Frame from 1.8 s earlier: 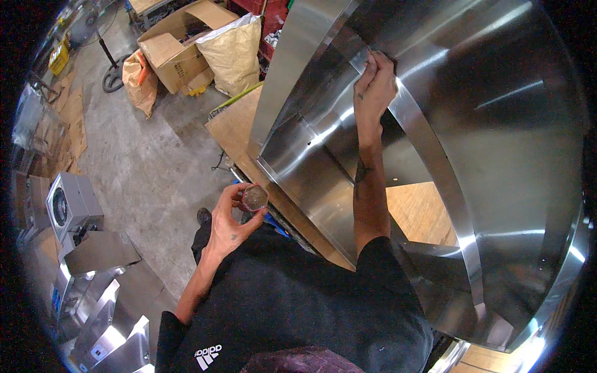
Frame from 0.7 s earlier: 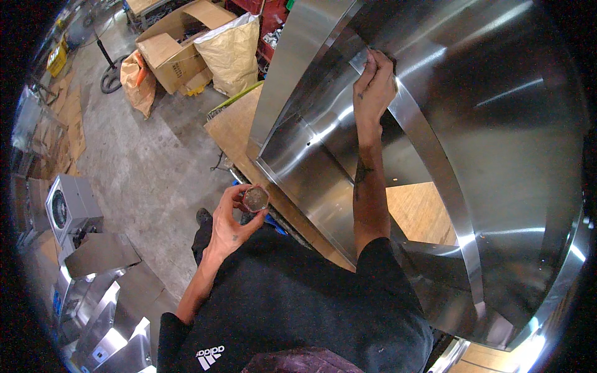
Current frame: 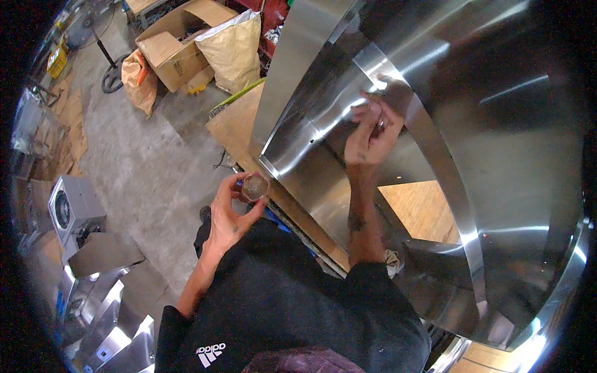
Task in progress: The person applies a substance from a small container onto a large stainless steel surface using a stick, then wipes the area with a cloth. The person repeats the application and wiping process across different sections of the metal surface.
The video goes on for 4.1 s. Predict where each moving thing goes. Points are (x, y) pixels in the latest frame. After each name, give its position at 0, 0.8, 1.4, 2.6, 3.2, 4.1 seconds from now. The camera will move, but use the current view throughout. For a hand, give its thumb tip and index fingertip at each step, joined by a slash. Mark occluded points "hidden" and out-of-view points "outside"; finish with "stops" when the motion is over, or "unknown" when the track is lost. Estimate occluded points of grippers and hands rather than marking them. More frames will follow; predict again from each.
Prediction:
small cut-down red can: (255, 187) (256, 170) (239, 179) (203, 190) (205, 192) (222, 202)
thin wooden stick: (369, 97) (282, 168) (339, 105) (342, 62) (342, 64) (241, 212)
left hand: (262, 201)/(247, 176) (263, 184)/(250, 153) (249, 193)/(234, 162) (212, 204)/(194, 175) (215, 207)/(197, 177) (229, 218)/(215, 181)
right hand: (369, 106)/(372, 102) (278, 171)/(285, 167) (361, 118)/(353, 115) (342, 60)/(342, 59) (343, 64)/(340, 57) (239, 214)/(245, 214)

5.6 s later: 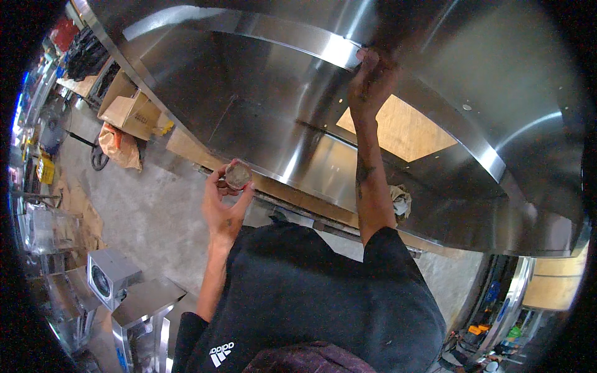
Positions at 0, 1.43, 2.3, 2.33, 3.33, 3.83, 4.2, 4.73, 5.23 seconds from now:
small cut-down red can: (237, 175) (238, 180) (238, 239) (244, 237) (323, 217) (329, 218) (331, 220) (333, 217) (374, 209)
thin wooden stick: hidden hidden (265, 241) (271, 242) (458, 112) (459, 111) (458, 111) (438, 155) (407, 207)
left hand: (250, 185)/(227, 167) (252, 190)/(229, 169) (252, 248)/(223, 225) (255, 247)/(227, 225) (338, 223)/(314, 207) (342, 226)/(317, 208) (343, 226)/(317, 211) (346, 225)/(321, 208) (381, 219)/(364, 198)
right hand: (371, 52)/(367, 54) (364, 79)/(368, 79) (260, 241)/(265, 237) (267, 241)/(273, 236) (462, 118)/(460, 116) (461, 116)/(460, 116) (462, 115)/(461, 114) (461, 145)/(461, 143) (403, 209)/(411, 205)

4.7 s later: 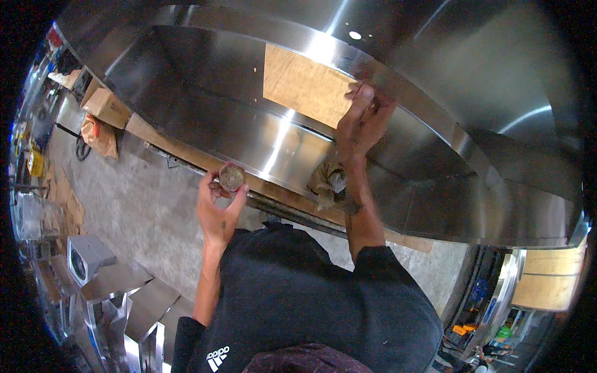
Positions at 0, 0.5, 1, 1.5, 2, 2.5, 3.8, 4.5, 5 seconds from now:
small cut-down red can: (230, 178) (255, 163) (256, 168) (261, 170) (260, 171) (260, 171) (280, 199) (329, 183) (333, 187)
thin wooden stick: (332, 101) (286, 158) (403, 147) (471, 143) (469, 139) (470, 139) (295, 210) (487, 193) (497, 180)
left hand: (243, 187)/(219, 168) (267, 176)/(241, 150) (271, 179)/(250, 154) (272, 181)/(255, 155) (272, 182)/(254, 156) (272, 182)/(252, 157) (282, 217)/(272, 178) (338, 201)/(322, 163) (341, 201)/(328, 171)
right hand: (362, 86)/(367, 86) (283, 161)/(290, 155) (361, 152)/(364, 151) (477, 149)/(469, 148) (476, 145)/(468, 145) (477, 145)/(468, 145) (295, 215)/(302, 212) (487, 207)/(484, 206) (497, 186)/(495, 187)

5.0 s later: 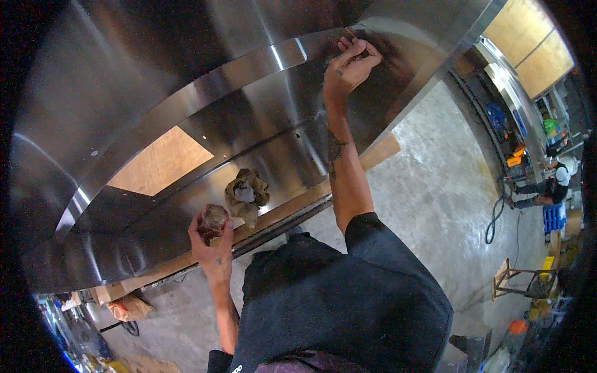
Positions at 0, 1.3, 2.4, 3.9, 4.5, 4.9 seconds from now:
small cut-down red can: (213, 219) (217, 217) (252, 184) (254, 206) stops
thin wooden stick: (354, 35) (352, 38) (267, 184) (355, 75) stops
left hand: (227, 222)/(200, 212) (234, 221)/(205, 211) (260, 198)/(239, 171) (263, 215)/(246, 195) stops
right hand: (358, 41)/(362, 43) (360, 44)/(362, 46) (275, 186)/(279, 184) (346, 72)/(354, 68) stops

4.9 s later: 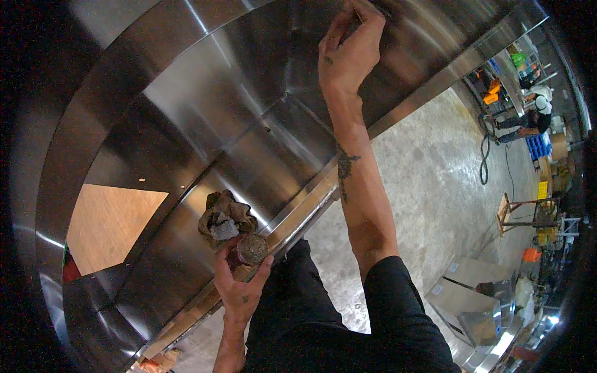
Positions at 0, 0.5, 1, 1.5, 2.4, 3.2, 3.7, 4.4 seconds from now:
small cut-down red can: (251, 249) (249, 249) (244, 251) (262, 260) (345, 273) (280, 188) (283, 184) hidden
thin wooden stick: (359, 14) (355, 10) (356, 25) (316, 256) (404, 255) hidden hidden hidden
left hand: (267, 258)/(236, 237) (265, 259)/(232, 238) (261, 263)/(227, 241) (274, 273)/(247, 247) (350, 283)/(340, 263) (288, 191)/(280, 184) (290, 187)/(280, 182) (330, 258)/(325, 259)
right hand: (335, 19)/(348, 4) (336, 19)/(347, 5) (339, 28)/(356, 19) (325, 263)/(327, 255) (411, 264)/(403, 254) (329, 337)/(327, 338) (325, 330)/(327, 331) (377, 273)/(377, 270)

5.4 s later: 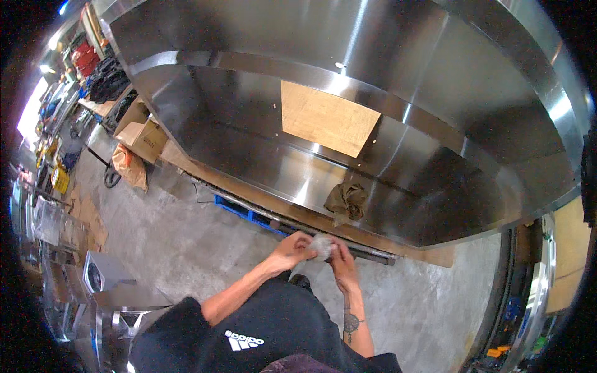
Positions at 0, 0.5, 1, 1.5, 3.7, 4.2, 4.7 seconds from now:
white cloth work glove: (321, 247) (227, 244) (156, 241) (135, 196) (143, 18) (158, 31) (163, 5)
left hand: (315, 252)/(312, 242) (210, 256)/(205, 252) (155, 252)/(155, 240) (115, 183)/(120, 182) (136, 74)/(125, 59) (139, 70)/(124, 59) (150, 67)/(135, 55)
right hand: (332, 247)/(330, 239) (257, 231)/(258, 226) (145, 238)/(144, 227) (131, 193)/(135, 190) (122, 34)/(125, 28) (128, 47)/(129, 36) (139, 30)/(127, 23)

